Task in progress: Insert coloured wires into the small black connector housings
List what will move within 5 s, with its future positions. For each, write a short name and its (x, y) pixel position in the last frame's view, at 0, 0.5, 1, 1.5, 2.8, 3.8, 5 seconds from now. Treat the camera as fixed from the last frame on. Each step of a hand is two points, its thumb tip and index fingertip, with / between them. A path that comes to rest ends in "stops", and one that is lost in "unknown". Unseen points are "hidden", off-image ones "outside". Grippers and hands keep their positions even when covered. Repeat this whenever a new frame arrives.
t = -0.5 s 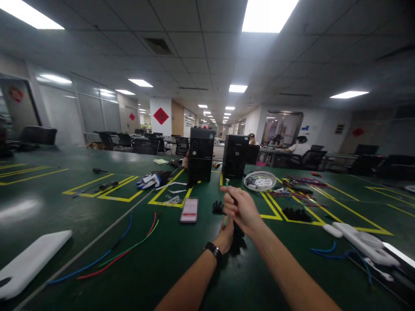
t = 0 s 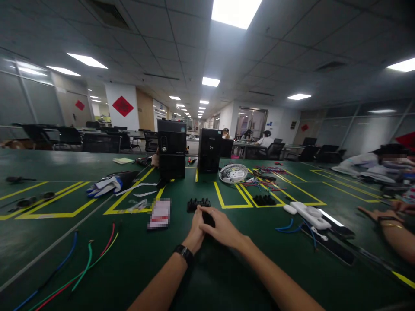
black connector housing: (208, 219) (223, 204) (216, 203) stops
black connector housing: hidden hidden hidden (264, 201) (216, 217) (210, 212) (213, 213)
row of black connector housings: (198, 205) (198, 205) (205, 205) (211, 205) (205, 205) stops
short blue wire: (286, 227) (286, 227) (286, 227) (286, 227) (289, 231) (215, 223) (217, 226)
right hand: (202, 227)/(199, 207) (221, 207)/(219, 196) (216, 206)/(212, 194) (254, 204)/(252, 199) (300, 228)/(294, 226) (211, 218)/(216, 226) (211, 227)/(217, 237)

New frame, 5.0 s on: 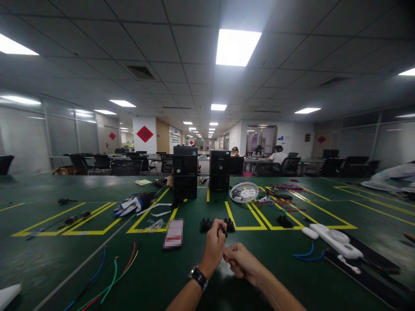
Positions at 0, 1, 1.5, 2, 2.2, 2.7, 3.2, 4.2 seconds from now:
black connector housing: (222, 232) (190, 227) (231, 249) (234, 243) (247, 227) (240, 227) stops
black connector housing: (285, 222) (285, 222) (285, 222) (285, 222) (285, 222) (285, 222) (253, 226) (219, 235)
short blue wire: (227, 248) (216, 252) (160, 258) (116, 268) stops
short blue wire: (311, 260) (311, 260) (311, 260) (311, 260) (311, 260) (311, 260) (311, 260) (259, 245)
left hand: (223, 230)/(227, 229) (187, 214)/(188, 213) (226, 234)/(231, 236) (219, 229)/(222, 229) (231, 235)/(230, 229) (231, 240)/(234, 240) (230, 231)/(231, 231) (212, 224)/(218, 223)
right hand: (221, 248)/(228, 260) (213, 242)/(219, 254) (170, 214)/(169, 216) (239, 251)/(233, 233) (248, 232)/(243, 220) (253, 219)/(253, 210) (251, 226)/(250, 222) (249, 225)/(247, 218)

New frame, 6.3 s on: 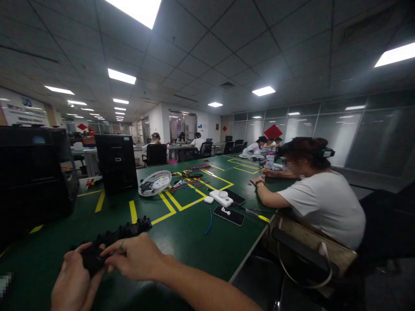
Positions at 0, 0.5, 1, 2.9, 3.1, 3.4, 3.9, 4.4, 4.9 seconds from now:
black connector housing: (93, 257) (101, 263) (109, 269) hidden hidden hidden hidden hidden hidden
black connector housing: hidden hidden hidden (163, 212) (160, 217) (162, 215) (97, 252) (85, 255) (94, 249)
short blue wire: (117, 252) (127, 275) hidden hidden hidden hidden hidden hidden hidden
short blue wire: (210, 221) (210, 221) (210, 221) (211, 229) (207, 234) (194, 218) (124, 227) (120, 252) (96, 264)
right hand: (107, 265)/(97, 259) (108, 278)/(106, 276) outside (210, 214)/(209, 213) (203, 217)/(202, 216) (196, 220)/(194, 217) (125, 226)/(123, 228) (112, 245)/(115, 246) (96, 258)/(105, 267)

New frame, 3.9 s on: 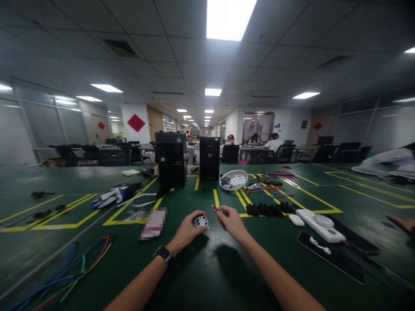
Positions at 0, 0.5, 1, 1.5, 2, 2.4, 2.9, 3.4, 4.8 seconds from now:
short blue wire: (217, 212) (215, 230) (202, 231) (207, 230) (206, 229) (207, 229) (203, 231) (204, 229) (100, 274)
left hand: (207, 229)/(207, 216) (207, 222)/(200, 218) (203, 217)/(203, 214) (201, 214)/(206, 211) (202, 213)/(206, 209) (201, 214)/(207, 209) (202, 217)/(205, 209) (196, 212)/(202, 209) unknown
right hand: (217, 211)/(215, 212) (210, 222)/(211, 224) (203, 226)/(206, 236) (207, 222)/(210, 236) (208, 221)/(211, 235) (207, 222)/(211, 236) (206, 226)/(209, 235) (205, 226)/(210, 241) (160, 209)/(158, 203)

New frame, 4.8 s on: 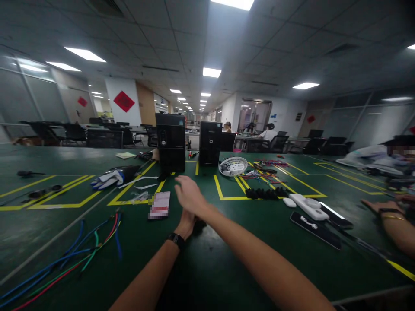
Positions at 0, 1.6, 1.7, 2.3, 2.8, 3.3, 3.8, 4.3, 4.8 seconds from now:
black connector housing: hidden hidden hidden hidden (264, 196) (256, 195) (234, 205) (213, 212) (196, 200)
bunch of coloured wires: (81, 253) (198, 229) (226, 220) (292, 248) (285, 242) (288, 235) (284, 235) stops
right hand: (170, 190)/(167, 185) (258, 261)/(250, 253) (264, 264)/(255, 253) (312, 257)/(303, 251) (284, 230)/(282, 224) (290, 225)/(287, 225) (253, 208)/(253, 205) (261, 169)/(261, 171) (211, 203)/(211, 205)

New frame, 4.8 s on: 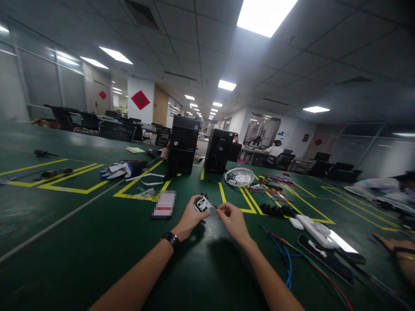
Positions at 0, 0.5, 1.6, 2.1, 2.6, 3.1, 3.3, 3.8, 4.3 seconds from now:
black connector housing: (203, 205) (208, 214) (207, 208) (200, 201) (203, 203) (205, 205) (209, 206) stops
short blue wire: hidden hidden (246, 213) (233, 216) (237, 231) (242, 237) (247, 236) (244, 236) (242, 233)
left hand: (209, 213)/(201, 198) (215, 221)/(209, 205) (213, 215)/(205, 200) (203, 208)/(198, 193) (203, 210)/(202, 194) (207, 214)/(207, 196) (211, 216)/(210, 197) (215, 203)/(213, 194) (210, 194)/(214, 195)
right hand: (217, 210)/(216, 212) (276, 220)/(277, 219) (257, 191)/(252, 191) (212, 213)/(212, 220) (209, 216)/(202, 216) (212, 212)/(210, 228) (212, 213)/(210, 229) (213, 210)/(213, 227) (210, 213)/(208, 229)

